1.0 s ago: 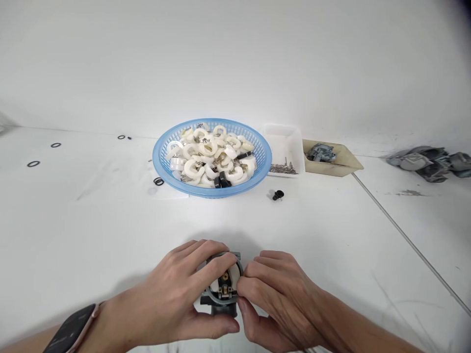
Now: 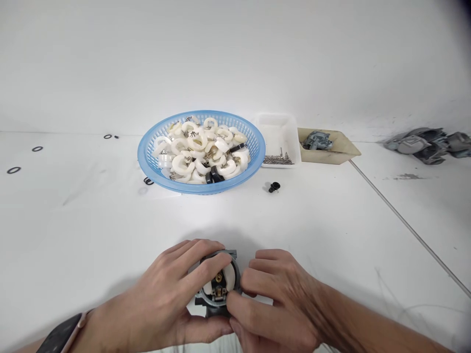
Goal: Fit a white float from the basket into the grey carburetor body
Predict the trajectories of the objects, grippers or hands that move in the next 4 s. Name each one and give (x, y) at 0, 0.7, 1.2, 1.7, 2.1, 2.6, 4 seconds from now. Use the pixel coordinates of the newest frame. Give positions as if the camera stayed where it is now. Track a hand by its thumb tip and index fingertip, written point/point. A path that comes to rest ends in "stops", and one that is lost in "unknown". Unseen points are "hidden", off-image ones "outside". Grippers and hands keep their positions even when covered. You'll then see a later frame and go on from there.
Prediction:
grey carburetor body: (217, 285) (218, 287) (218, 287) (217, 282) (219, 277) stops
left hand: (231, 314)/(231, 263) (231, 302)/(234, 257) (227, 308)/(235, 259) (224, 310)/(224, 255) (230, 304)/(221, 246) (224, 304)/(225, 251) (220, 296)/(224, 256)
right hand: (235, 304)/(241, 313) (240, 292)/(240, 308) (239, 298)/(243, 310) (242, 272)/(241, 284) (231, 286)/(236, 269) (230, 279)/(234, 268) (223, 291)/(222, 256)

